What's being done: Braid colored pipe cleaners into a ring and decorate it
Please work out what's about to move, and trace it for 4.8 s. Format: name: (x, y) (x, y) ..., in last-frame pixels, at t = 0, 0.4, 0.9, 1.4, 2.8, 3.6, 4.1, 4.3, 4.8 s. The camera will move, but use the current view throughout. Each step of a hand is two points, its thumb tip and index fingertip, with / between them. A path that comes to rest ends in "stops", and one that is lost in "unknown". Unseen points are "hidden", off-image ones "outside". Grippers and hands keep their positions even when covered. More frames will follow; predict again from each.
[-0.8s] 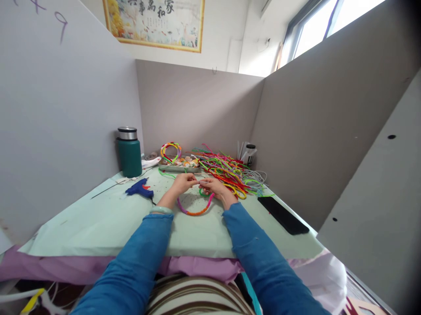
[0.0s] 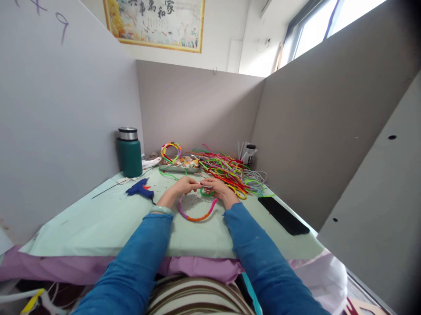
left hand: (204, 186)/(197, 191) (204, 188)/(195, 191) (199, 189)/(197, 189) (196, 186)/(194, 187) (195, 184)/(195, 187) (197, 179)/(196, 183) (199, 182)/(200, 184) stops
right hand: (201, 183)/(201, 184) (200, 185)/(200, 185) (198, 184)/(198, 185) (197, 183)/(197, 184) (202, 175)/(200, 182) (205, 177)/(202, 181) (197, 188)/(195, 187) (197, 187)/(196, 187) (200, 186)/(199, 186)

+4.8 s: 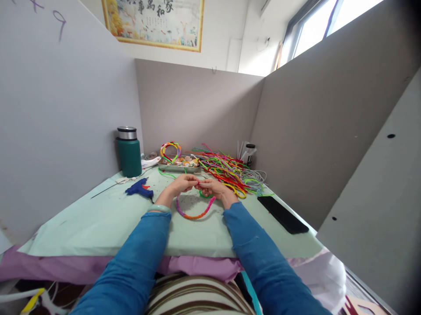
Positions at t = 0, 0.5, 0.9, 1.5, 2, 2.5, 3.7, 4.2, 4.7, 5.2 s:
left hand: (199, 184)/(200, 185) (199, 189)/(199, 190) (198, 191)/(194, 193) (200, 189)/(195, 191) stops
right hand: (199, 185)/(199, 186) (199, 186)/(200, 188) (197, 188)/(199, 189) (197, 186)/(199, 187) (196, 185)/(198, 187) (197, 181)/(197, 184) (197, 186)/(199, 188) (197, 187)/(199, 190) (202, 176)/(201, 184) (203, 177)/(202, 183)

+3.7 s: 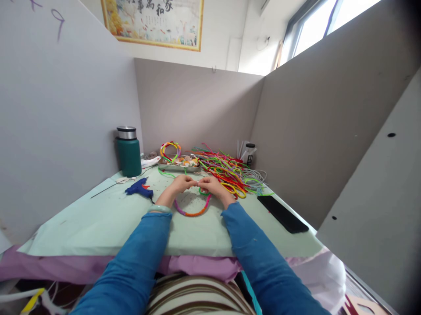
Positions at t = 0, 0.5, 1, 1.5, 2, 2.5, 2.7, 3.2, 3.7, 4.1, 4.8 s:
pale pink pipe cleaner: hidden hidden hidden hidden hidden hidden hidden (211, 154) (198, 173) (200, 178) (217, 164)
red pipe cleaner: hidden hidden hidden hidden hidden hidden (218, 164) (221, 152) (203, 174) (198, 184) hidden
left hand: (200, 183)/(192, 187) (197, 185)/(194, 188) (197, 185)/(195, 189) (195, 187)/(194, 188) (194, 187)/(195, 190) (195, 188)/(195, 191) (196, 188)/(196, 190) (197, 177)/(196, 188) (196, 172)/(199, 186) (201, 185)/(193, 190) (200, 182)/(195, 188)
right hand: (197, 185)/(199, 188) (197, 187)/(199, 190) (202, 176)/(201, 184) (203, 176)/(202, 183) (211, 178)/(210, 173) (214, 176)/(215, 177) (217, 168)/(217, 167) (223, 142)/(223, 140) (205, 166)/(204, 163) (208, 171)/(206, 168) (232, 166)/(235, 166)

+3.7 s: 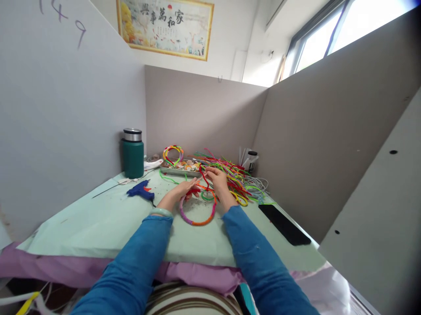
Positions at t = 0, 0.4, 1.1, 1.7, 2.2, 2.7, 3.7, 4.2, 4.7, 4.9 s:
multicolored braided ring: (194, 223) (192, 225) (192, 223) (191, 226) (188, 232) (184, 236) (187, 229) stops
pale pink pipe cleaner: (201, 178) (202, 183) (219, 170) (207, 181) (211, 184) (218, 188) (206, 177) (202, 176) stops
red pipe cleaner: (205, 179) (200, 189) hidden hidden hidden hidden hidden hidden hidden hidden
left hand: (199, 177)/(200, 191) (203, 191)/(195, 195) (202, 187)/(196, 193) (204, 188)/(196, 195) (203, 200)/(196, 204) (204, 201)/(195, 206) (198, 181)/(198, 183) (197, 181)/(196, 181) (195, 179)/(193, 182) (192, 179)/(191, 182)
right hand: (207, 171)/(206, 169) (210, 177)/(208, 173) (234, 173)/(236, 173) (205, 178)/(203, 183) (219, 172)/(220, 174) (237, 172)/(235, 175) (221, 181)/(221, 183) (221, 194)/(221, 191) stops

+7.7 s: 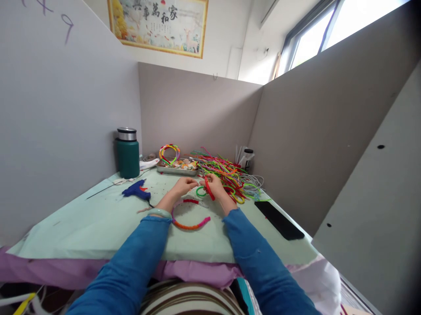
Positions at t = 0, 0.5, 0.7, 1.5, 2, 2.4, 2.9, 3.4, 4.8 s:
pale pink pipe cleaner: (200, 182) (201, 182) (200, 182) (187, 173) (186, 174) (185, 174) (185, 174) (185, 174) (200, 183)
left hand: (200, 184)/(198, 187) (200, 186)/(197, 191) (200, 185)/(197, 192) (187, 176)/(186, 177) (184, 177)/(183, 175) (184, 178)/(184, 176) (185, 177)/(184, 175) (185, 176)/(184, 174) (201, 187)/(200, 188)
right hand: (199, 181)/(204, 176) (199, 180)/(205, 176) (199, 181)/(205, 177) (199, 188)/(201, 180) (204, 190)/(201, 181) (203, 189)/(200, 181) (203, 189)/(200, 180) (203, 189)/(199, 181) (201, 180)/(204, 176)

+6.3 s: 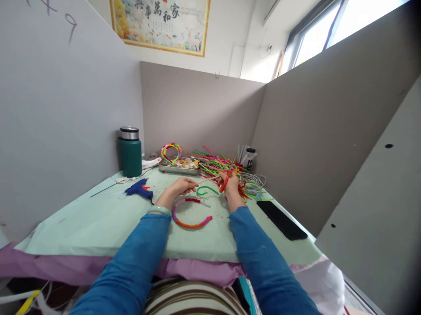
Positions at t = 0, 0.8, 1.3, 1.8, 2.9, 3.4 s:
red-handled scissors: (226, 180) (211, 183) (207, 181) (220, 184) (227, 183) (213, 182)
pale pink pipe cleaner: (208, 181) (198, 173) (197, 172) (204, 176) (224, 172) (204, 181)
left hand: (201, 185)/(198, 188) (191, 178)/(189, 179) (193, 177)/(191, 181) (192, 173)/(194, 178) (193, 181)/(191, 185) (204, 187)/(201, 190)
right hand: (220, 172)/(225, 171) (205, 182)/(208, 175) (203, 184)/(205, 178) (211, 177)/(214, 177) (224, 173)/(226, 172) (204, 177)/(207, 176)

